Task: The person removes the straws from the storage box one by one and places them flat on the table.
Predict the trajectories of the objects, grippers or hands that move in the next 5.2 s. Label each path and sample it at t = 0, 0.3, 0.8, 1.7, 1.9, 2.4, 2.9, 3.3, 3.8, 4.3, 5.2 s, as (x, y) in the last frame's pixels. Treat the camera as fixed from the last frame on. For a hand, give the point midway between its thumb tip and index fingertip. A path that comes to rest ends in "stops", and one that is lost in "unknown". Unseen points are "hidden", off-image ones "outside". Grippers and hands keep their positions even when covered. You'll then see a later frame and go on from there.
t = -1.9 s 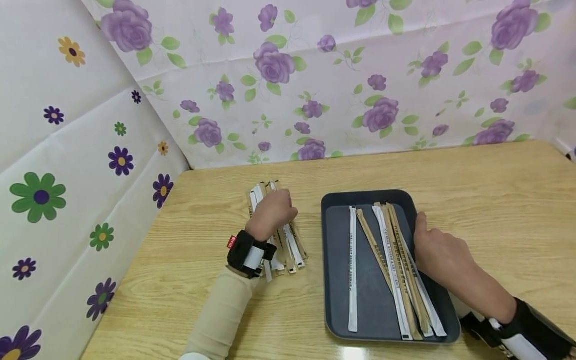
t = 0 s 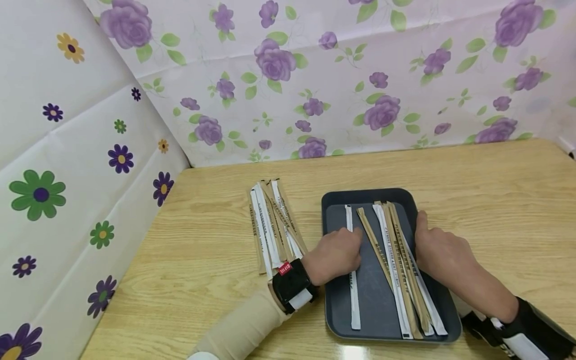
white paper-wrapped straw: (350, 266) (351, 263) (329, 235) (318, 244) (308, 249) stops
brown paper-wrapped straw: (383, 265) (383, 265) (383, 265) (383, 265) (383, 265) (383, 265) (383, 265) (372, 269) (364, 254) (316, 225) (277, 213)
white paper-wrapped straw: (392, 270) (392, 270) (392, 270) (392, 270) (392, 270) (392, 270) (392, 270) (369, 271) (366, 253) stops

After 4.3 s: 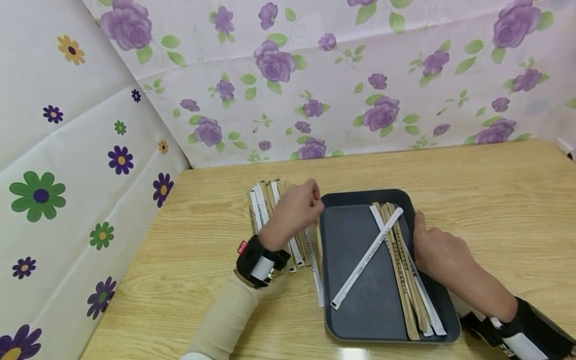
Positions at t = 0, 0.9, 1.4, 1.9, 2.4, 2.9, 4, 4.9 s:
brown paper-wrapped straw: (316, 226) (276, 214) (277, 221) (279, 227) (280, 227) (280, 227) hidden hidden
white paper-wrapped straw: (366, 258) (366, 258) (366, 258) (366, 258) (366, 258) (363, 261) (288, 209) (289, 218)
left hand: (316, 202) (274, 201) (275, 205) (283, 211) (351, 241) (357, 263) (284, 200) (284, 214)

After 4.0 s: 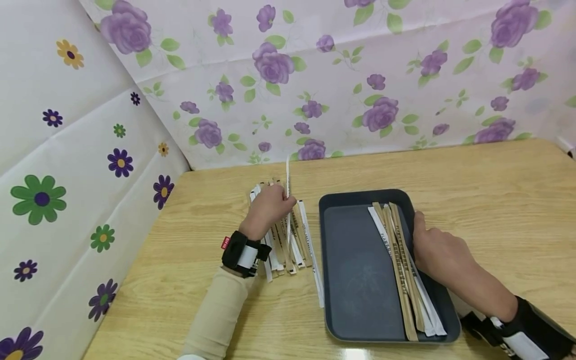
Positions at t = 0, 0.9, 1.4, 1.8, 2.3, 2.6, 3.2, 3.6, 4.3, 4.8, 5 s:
white paper-wrapped straw: (288, 210) (288, 219) (289, 221) (290, 223) (290, 223) (290, 223) (290, 223) (290, 223) hidden hidden hidden
brown paper-wrapped straw: (398, 272) (398, 272) (398, 272) (398, 272) (399, 274) (357, 266) (345, 242) (340, 227) (310, 217) (292, 224) (294, 224)
white paper-wrapped straw: (399, 268) (399, 268) (399, 268) (399, 268) (399, 268) (353, 267) stops
left hand: (283, 201) (283, 215) (300, 203) (356, 231) (388, 269) (364, 258) (349, 226) (343, 217) (312, 201) (291, 214) (293, 216)

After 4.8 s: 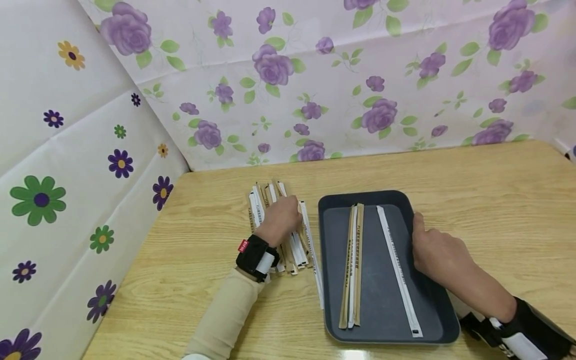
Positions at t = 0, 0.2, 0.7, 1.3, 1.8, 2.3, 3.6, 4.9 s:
brown paper-wrapped straw: (358, 265) (358, 265) (358, 265) (358, 265) (356, 264) (360, 256) (326, 224) (285, 224)
left hand: (291, 215) (292, 217) (327, 217) (370, 254) (349, 257) (354, 249) (318, 216) (290, 219)

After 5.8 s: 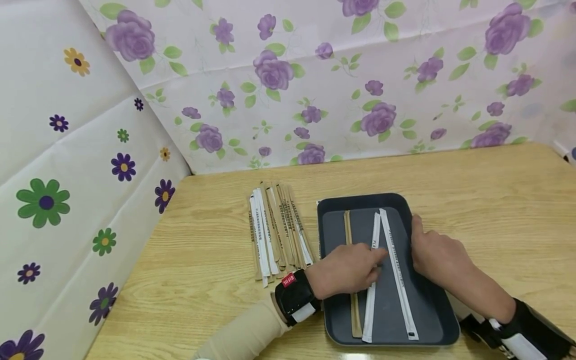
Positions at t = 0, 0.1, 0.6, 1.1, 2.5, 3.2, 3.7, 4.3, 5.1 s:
brown paper-wrapped straw: (352, 273) (352, 273) (356, 278) (354, 272) (267, 212) (269, 224) (271, 229) stops
left hand: (372, 260) (362, 254) (352, 263) (352, 260) (273, 207) (264, 214) (267, 217) (350, 256) (358, 273)

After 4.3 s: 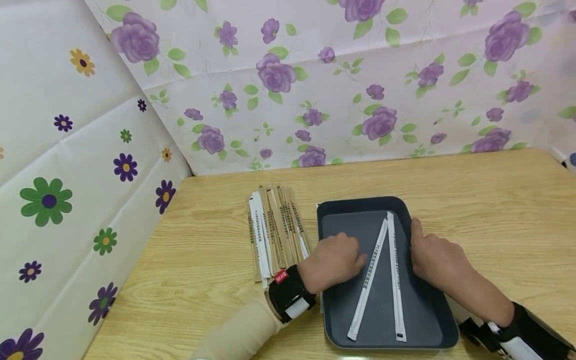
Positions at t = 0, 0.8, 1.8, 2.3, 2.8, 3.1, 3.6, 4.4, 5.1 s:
white paper-wrapped straw: (369, 279) (363, 278) (297, 217) (293, 220) (294, 227) stops
white paper-wrapped straw: (395, 276) (395, 276) (395, 276) (395, 276) (395, 276) (395, 276) (395, 276) (379, 279) (359, 275)
left hand: (351, 259) (359, 275) (291, 215) (286, 217) (289, 226) (293, 221) (355, 242) (386, 276) (356, 268)

